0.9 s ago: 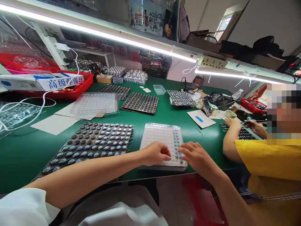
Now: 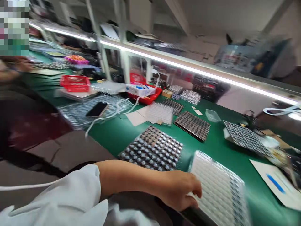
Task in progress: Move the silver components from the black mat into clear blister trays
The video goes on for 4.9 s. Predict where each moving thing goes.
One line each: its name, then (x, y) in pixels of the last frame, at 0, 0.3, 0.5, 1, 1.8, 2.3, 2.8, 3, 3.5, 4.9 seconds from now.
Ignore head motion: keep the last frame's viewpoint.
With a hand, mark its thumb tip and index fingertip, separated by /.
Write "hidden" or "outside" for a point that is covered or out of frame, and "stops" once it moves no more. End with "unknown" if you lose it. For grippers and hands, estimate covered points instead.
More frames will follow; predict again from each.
small silver wired component: hidden hidden hidden (142, 142) (148, 143) (158, 161) (237, 182) (232, 171) hidden hidden
small silver wired component: hidden hidden hidden (136, 137) (138, 136) (137, 137) (139, 137) (143, 130) (212, 149) hidden
left hand: (197, 208)/(200, 200) (135, 137)/(137, 137) (134, 137)/(136, 137) (134, 138)/(135, 139) (135, 138)/(135, 139) (137, 138)/(136, 140) (138, 135)/(136, 136) (143, 130)/(142, 129) (213, 149)/(210, 149) (152, 136)/(155, 136)

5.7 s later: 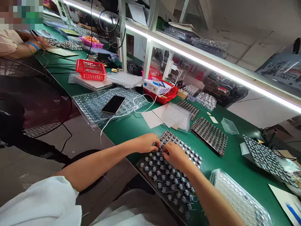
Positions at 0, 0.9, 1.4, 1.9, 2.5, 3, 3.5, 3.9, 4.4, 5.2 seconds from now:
small silver wired component: (164, 152) (265, 220) (251, 203) (266, 210) (266, 210) (266, 210) hidden hidden hidden hidden
small silver wired component: (159, 148) (174, 158) (176, 156) (246, 193) (255, 203) (253, 202) hidden hidden hidden hidden
small silver wired component: hidden hidden hidden hidden hidden hidden hidden hidden (157, 153) (236, 203)
small silver wired component: hidden hidden hidden hidden hidden hidden hidden hidden (154, 149) (174, 152)
left hand: (158, 150)/(159, 149) (171, 157)/(168, 158) (174, 156)/(170, 154) (240, 192)/(237, 191) (249, 201)/(247, 199) (238, 194)/(243, 197) (167, 150)/(168, 150) (155, 148)/(156, 148) (154, 152)/(155, 151) (175, 152)/(171, 151)
right hand: (164, 154)/(164, 153) (265, 222)/(259, 217) (254, 207)/(252, 208) (272, 215)/(270, 210) outside outside (221, 216)/(217, 205) (171, 160)/(169, 159) (158, 154)/(159, 156) (240, 208)/(236, 206)

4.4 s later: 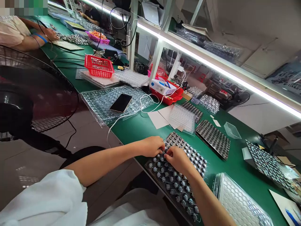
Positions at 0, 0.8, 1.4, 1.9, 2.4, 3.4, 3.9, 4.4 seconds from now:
small silver wired component: (165, 154) (243, 208) (256, 214) hidden hidden hidden hidden hidden
small silver wired component: (162, 151) (183, 154) (255, 208) (257, 215) hidden hidden hidden hidden
small silver wired component: hidden hidden hidden hidden hidden (179, 161) (184, 165) outside
small silver wired component: hidden hidden hidden hidden hidden (160, 155) (161, 157) (193, 157)
left hand: (162, 153)/(163, 153) (184, 154)/(180, 153) (254, 209)/(251, 207) (257, 219)/(251, 209) (182, 159)/(183, 158) (160, 158)/(160, 157) (159, 157)/(160, 158) (192, 160)/(191, 158)
right hand: (166, 155)/(167, 157) (247, 213)/(242, 211) (259, 216)/(258, 219) outside (202, 199)/(197, 192) (180, 163)/(178, 163) (186, 165)/(183, 168) outside

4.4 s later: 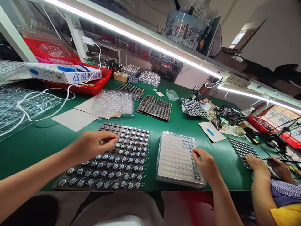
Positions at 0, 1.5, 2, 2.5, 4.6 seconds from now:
left hand: (115, 142)/(118, 140) (116, 149)/(124, 143) (95, 159)/(98, 155) (94, 159)/(95, 158) (108, 151)/(111, 149)

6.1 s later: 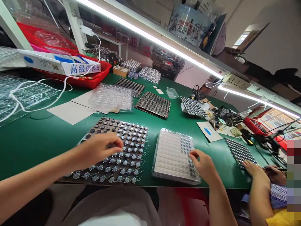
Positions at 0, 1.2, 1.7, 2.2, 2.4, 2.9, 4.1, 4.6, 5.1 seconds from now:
small silver wired component: hidden hidden (86, 159) (88, 156) (86, 158) (68, 146) (185, 157) hidden hidden
left hand: (122, 148)/(120, 150) (129, 149)/(133, 147) (86, 162)/(88, 158) (85, 161)/(88, 159) (83, 161)/(86, 161) (65, 148)/(68, 147) (184, 159)/(183, 159) (182, 157)/(182, 150) (53, 161)/(61, 157)

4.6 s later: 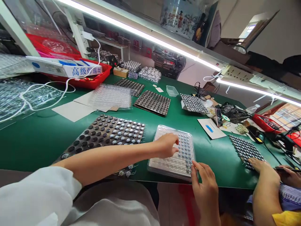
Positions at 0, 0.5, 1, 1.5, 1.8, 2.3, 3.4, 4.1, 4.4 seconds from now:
small silver wired component: hidden hidden (70, 157) (71, 156) (112, 159) (185, 158) hidden hidden hidden
small silver wired component: hidden hidden (59, 154) (56, 157) (66, 144) (170, 150) hidden hidden hidden
left hand: (177, 152)/(176, 146) (48, 152)/(56, 150) (57, 157)/(61, 155) (53, 158)/(56, 158) (63, 145)/(65, 143) (168, 150)/(167, 150) (84, 145)/(89, 143) (73, 163)/(75, 160) (73, 162)/(71, 164)
right hand: (192, 170)/(192, 162) (114, 161)/(112, 157) (71, 157)/(74, 156) (75, 155)/(75, 157) (116, 159)/(116, 159) (187, 158)/(185, 160) (140, 168)/(141, 161) (100, 154)/(100, 154) (97, 154)/(96, 156)

